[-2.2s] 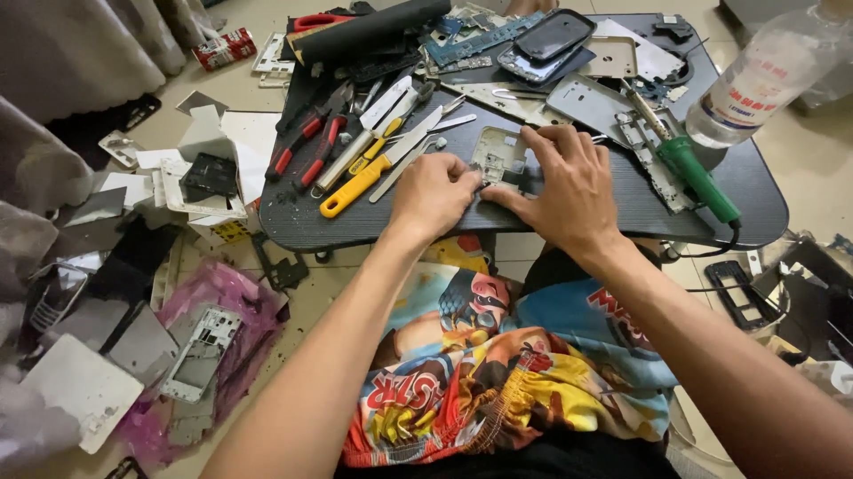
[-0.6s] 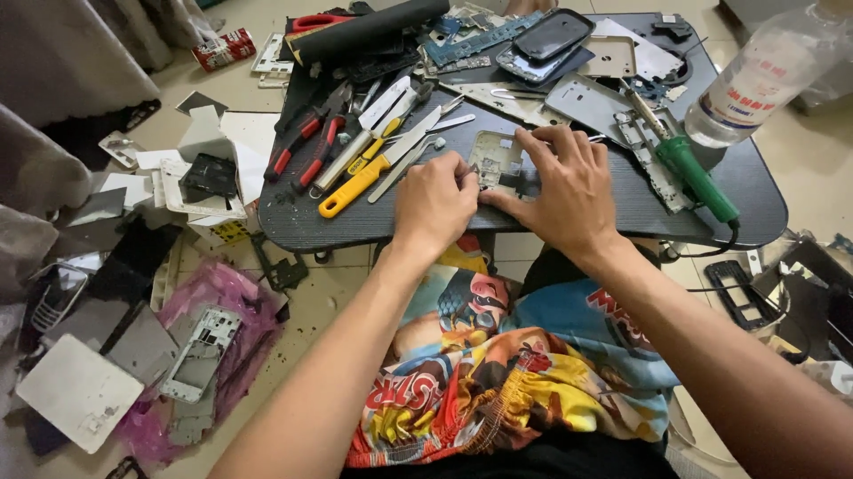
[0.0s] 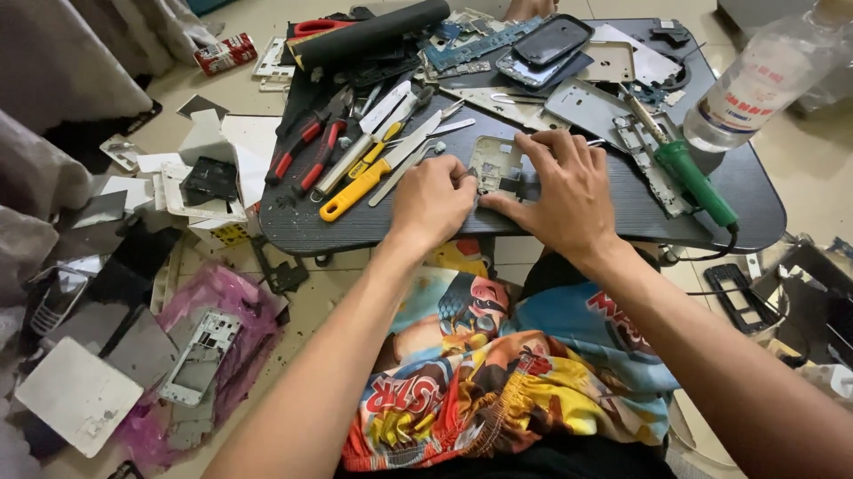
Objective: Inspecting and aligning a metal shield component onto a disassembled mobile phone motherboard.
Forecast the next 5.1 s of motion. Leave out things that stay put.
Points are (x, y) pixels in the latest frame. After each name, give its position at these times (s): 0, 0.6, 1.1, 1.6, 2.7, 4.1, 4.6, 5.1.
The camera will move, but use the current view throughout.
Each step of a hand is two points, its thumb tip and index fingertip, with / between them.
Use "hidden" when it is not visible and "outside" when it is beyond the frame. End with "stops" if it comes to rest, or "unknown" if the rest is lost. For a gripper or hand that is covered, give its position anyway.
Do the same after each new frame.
silver phone midframe: (510, 170) (516, 167) (507, 169) (496, 183) stops
small thin metal piece: (472, 174) (456, 161) (462, 168) (452, 162) (457, 192) stops
left hand: (473, 180)/(471, 190) (458, 166)/(461, 162) (463, 167)/(457, 169) (455, 158)/(455, 169) (450, 171)/(448, 176) (453, 175)/(453, 178) stops
right hand: (486, 198)/(520, 139) (494, 195)/(520, 140) (483, 196)/(513, 140) (467, 204)/(501, 162) stops

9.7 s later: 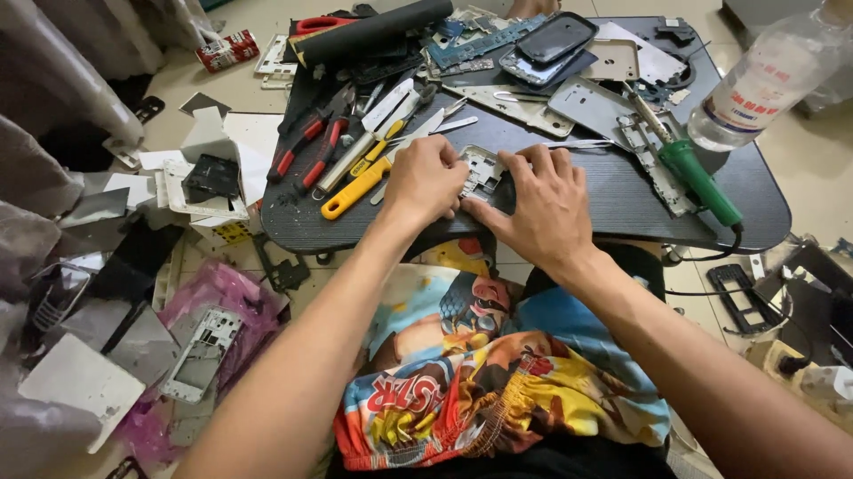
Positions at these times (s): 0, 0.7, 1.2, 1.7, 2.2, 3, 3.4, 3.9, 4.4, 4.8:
silver phone midframe: (496, 178) (495, 179) (496, 179) (495, 179) (495, 178) (497, 180) (495, 185) (484, 167) (477, 164) (476, 162)
small thin metal piece: (461, 190) (462, 189) (462, 189) (464, 187) (466, 186) (467, 156) (440, 171) (470, 188) (475, 182) hidden
left hand: (464, 169)/(464, 171) (457, 164)/(458, 166) (464, 169)/(464, 171) (462, 167)/(461, 173) (465, 167)/(462, 168) (463, 158)/(458, 165) (449, 177)/(447, 164) (469, 192)/(468, 188) (469, 180)/(473, 189) (471, 179)/(470, 188)
right hand: (465, 202)/(500, 159) (464, 202)/(500, 159) (465, 202)/(499, 159) (464, 202)/(502, 158) (464, 201)/(501, 159) (467, 203)/(496, 154) (502, 174)/(516, 156) (463, 232)/(491, 159) (486, 218)/(485, 170) (473, 212)/(484, 169)

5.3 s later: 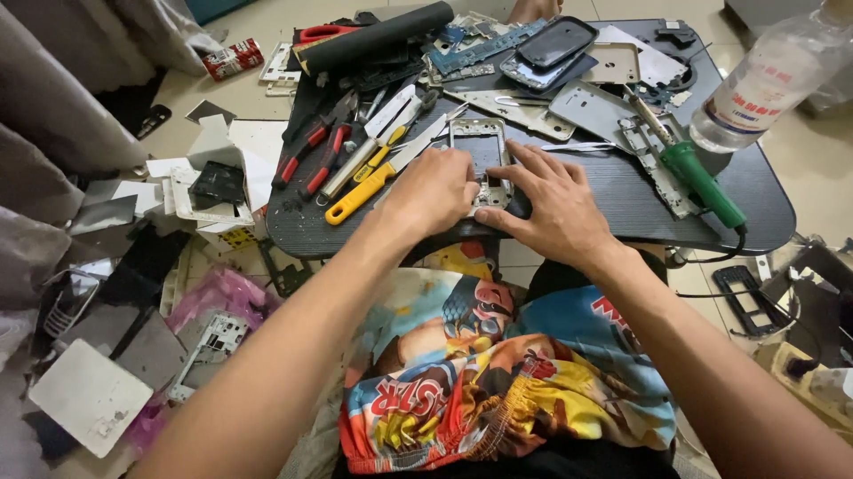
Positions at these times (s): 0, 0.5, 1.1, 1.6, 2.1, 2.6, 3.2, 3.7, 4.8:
silver phone midframe: (480, 166) (481, 166) (480, 166) (480, 166) (480, 169) (482, 170) (508, 167) (530, 178) (532, 183)
small thin metal piece: hidden hidden hidden hidden (477, 182) (465, 172) (461, 163) (478, 164) (477, 169)
left hand: (474, 186)/(466, 195) (476, 181)/(472, 192) (473, 180)/(468, 187) (471, 179)/(470, 185) (474, 177)/(473, 183) (466, 177)/(461, 177) (466, 168)/(464, 166) (472, 167)/(475, 173) (469, 175)/(475, 188)
right hand: (475, 216)/(487, 173) (475, 213)/(487, 172) (476, 216)/(487, 172) (476, 214)/(487, 172) (475, 215)/(487, 174) (496, 172)/(500, 171) (479, 186)/(518, 137) (483, 205)/(497, 152) (484, 212)/(496, 159)

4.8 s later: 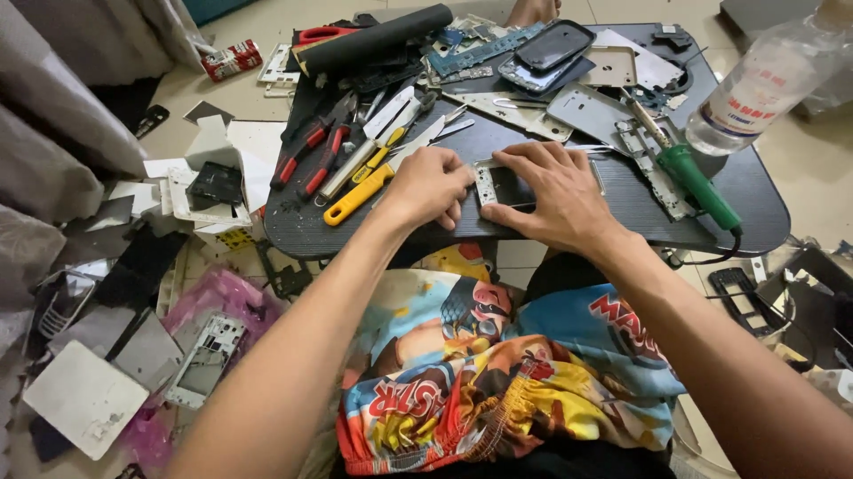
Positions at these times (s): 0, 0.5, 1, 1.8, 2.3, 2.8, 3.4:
silver phone midframe: (529, 182) (529, 185) (528, 185) (527, 186) (527, 172) (534, 163) (529, 163)
small thin metal piece: (475, 169) (462, 158) (464, 159) (460, 148) (451, 142) (450, 144) (477, 174)
left hand: (467, 174)/(472, 187) (465, 163)/(469, 177) (465, 163)/(469, 175) (459, 149)/(464, 154) (447, 144)/(459, 155) (449, 144)/(459, 154) (473, 177)/(476, 180)
right hand: (481, 211)/(493, 158) (481, 213)/(479, 172) (480, 213)/(482, 174) (474, 210)/(478, 172) (491, 191)/(488, 170) (496, 197)/(484, 187) (503, 196)/(502, 142)

